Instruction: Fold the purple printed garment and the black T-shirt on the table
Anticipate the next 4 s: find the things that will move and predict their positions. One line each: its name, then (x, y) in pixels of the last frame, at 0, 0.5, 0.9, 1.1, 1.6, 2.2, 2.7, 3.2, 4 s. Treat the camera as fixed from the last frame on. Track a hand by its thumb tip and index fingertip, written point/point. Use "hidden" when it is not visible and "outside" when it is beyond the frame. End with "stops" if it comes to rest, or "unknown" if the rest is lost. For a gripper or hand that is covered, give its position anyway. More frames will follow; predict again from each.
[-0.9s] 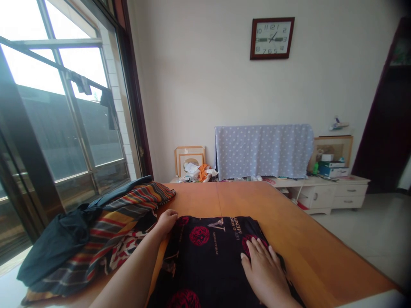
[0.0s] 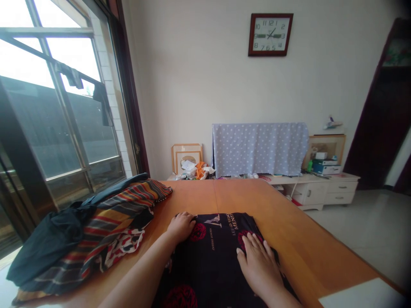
left hand: (197, 221)/(198, 219) (217, 231)/(212, 219) (211, 233)/(205, 222) unknown
right hand: (241, 252)/(244, 238) (241, 250)/(244, 237) (242, 250)/(245, 236) (241, 250)/(247, 236) (251, 252)/(261, 238) (213, 234)/(216, 222) (253, 212)/(252, 216) unknown

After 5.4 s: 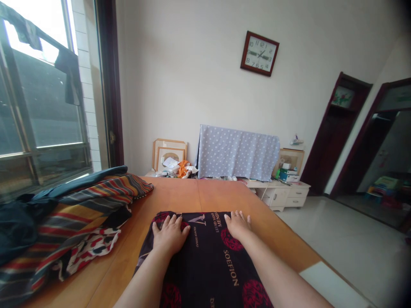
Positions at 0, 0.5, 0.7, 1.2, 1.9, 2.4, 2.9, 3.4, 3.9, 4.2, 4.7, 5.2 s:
purple printed garment: (202, 260) (201, 258) (201, 258) (203, 265) (199, 267) (199, 267) (201, 272) (201, 277) (201, 277) (203, 275) (205, 282) (205, 279)
left hand: (189, 225)/(182, 218) (189, 226)/(182, 218) (189, 226)/(183, 218) (173, 214)/(173, 215) (131, 222)/(145, 221) (172, 275)/(166, 251) (183, 297)/(184, 271) outside/(190, 286) outside/(188, 286) outside/(175, 290) outside outside
right hand: (225, 213)/(231, 211) (211, 248)/(218, 234) (223, 248)/(231, 235) unknown

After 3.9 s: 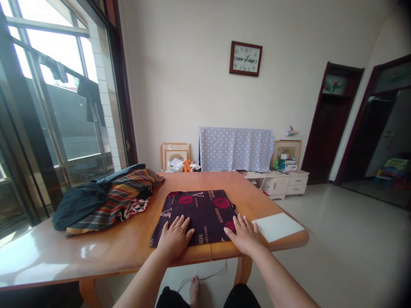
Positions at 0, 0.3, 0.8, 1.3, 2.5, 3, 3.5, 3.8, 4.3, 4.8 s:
purple printed garment: (197, 214) (198, 214) (199, 215) (199, 213) (205, 210) (205, 209) (203, 211) (203, 214) (202, 215) (197, 214)
left hand: (193, 231)/(190, 219) (186, 233)/(183, 222) (164, 245)/(173, 229) (163, 235)/(170, 231) (165, 168)/(167, 163) (175, 184)/(177, 182) (175, 183)/(174, 178) (177, 190)/(178, 191) (173, 192)/(174, 193) (164, 198)/(164, 199)
right hand: (227, 228)/(235, 217) (232, 230)/(237, 218) (244, 236)/(235, 225) (244, 231)/(237, 227) (244, 168)/(245, 165) (234, 185)/(233, 182) unknown

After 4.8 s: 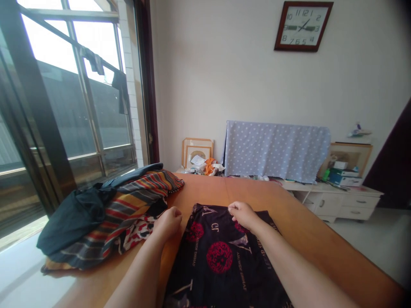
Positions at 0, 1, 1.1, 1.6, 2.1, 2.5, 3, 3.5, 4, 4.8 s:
left hand: (181, 217)/(181, 218) (186, 221)/(188, 224) (187, 221)/(188, 224) (198, 215)/(193, 225) (189, 220)/(190, 222) (189, 216)/(189, 221) (193, 219)/(193, 221) (194, 220)/(193, 214) (189, 214)/(187, 208) (198, 201)/(192, 207)
right hand: (230, 210)/(229, 214) (200, 212)/(201, 214) (202, 211)/(202, 213) (203, 210)/(203, 212) (202, 212)/(200, 214) (204, 214)/(201, 214) (207, 205)/(206, 204) (206, 206)/(205, 205) (206, 206)/(204, 206) (212, 200)/(210, 202)

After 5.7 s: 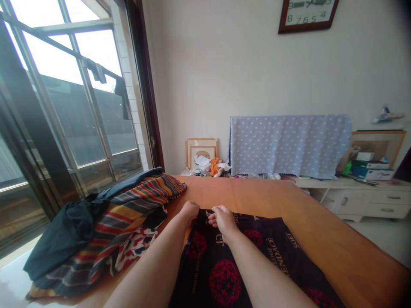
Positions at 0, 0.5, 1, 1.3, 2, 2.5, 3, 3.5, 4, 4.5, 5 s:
purple printed garment: (232, 269) (233, 270) (234, 271) (235, 271) (234, 272) (237, 271) (237, 274) (237, 273) (251, 286) (256, 288) (250, 281)
left hand: (202, 208)/(201, 210) (202, 210)/(202, 206) (199, 215)/(201, 209) (199, 212)/(200, 209) (195, 208)/(197, 205) (203, 221)/(204, 221) (224, 234)/(219, 228) (224, 236)/(219, 229) (227, 237)/(220, 229) (228, 238)/(220, 232) (269, 236)/(267, 233)
right hand: (214, 208)/(212, 211) (213, 208)/(212, 211) (214, 205)/(212, 210) (214, 205)/(212, 210) (212, 207)/(210, 209) (227, 204)/(224, 205) (230, 204)/(227, 205) (260, 201)/(258, 202) (295, 226)/(289, 230) (309, 242)/(306, 247) (291, 223)/(292, 224)

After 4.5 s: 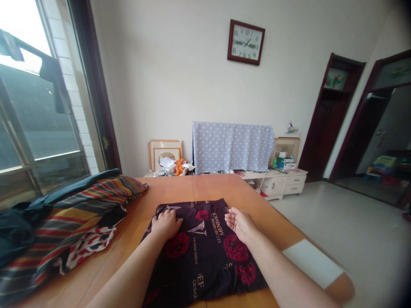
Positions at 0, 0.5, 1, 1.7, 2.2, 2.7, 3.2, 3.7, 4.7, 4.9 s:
purple printed garment: (200, 246) (197, 244) (195, 240) (195, 242) stops
left hand: (182, 219)/(177, 217) (211, 211)/(211, 210) (214, 216)/(216, 210) (214, 215)/(216, 212) (210, 215)/(214, 214) (210, 214)/(214, 214) (211, 214)/(214, 213) (215, 217)/(217, 212) (215, 218)/(210, 207) (213, 219)/(209, 207)
right hand: (232, 208)/(231, 212) (226, 200)/(227, 201) (221, 203)/(221, 203) (223, 205)/(219, 199) (224, 193)/(223, 197) (226, 198)/(226, 192) (217, 198)/(217, 199) (215, 195)/(215, 197) (213, 197)/(216, 194) (213, 205)/(218, 201)

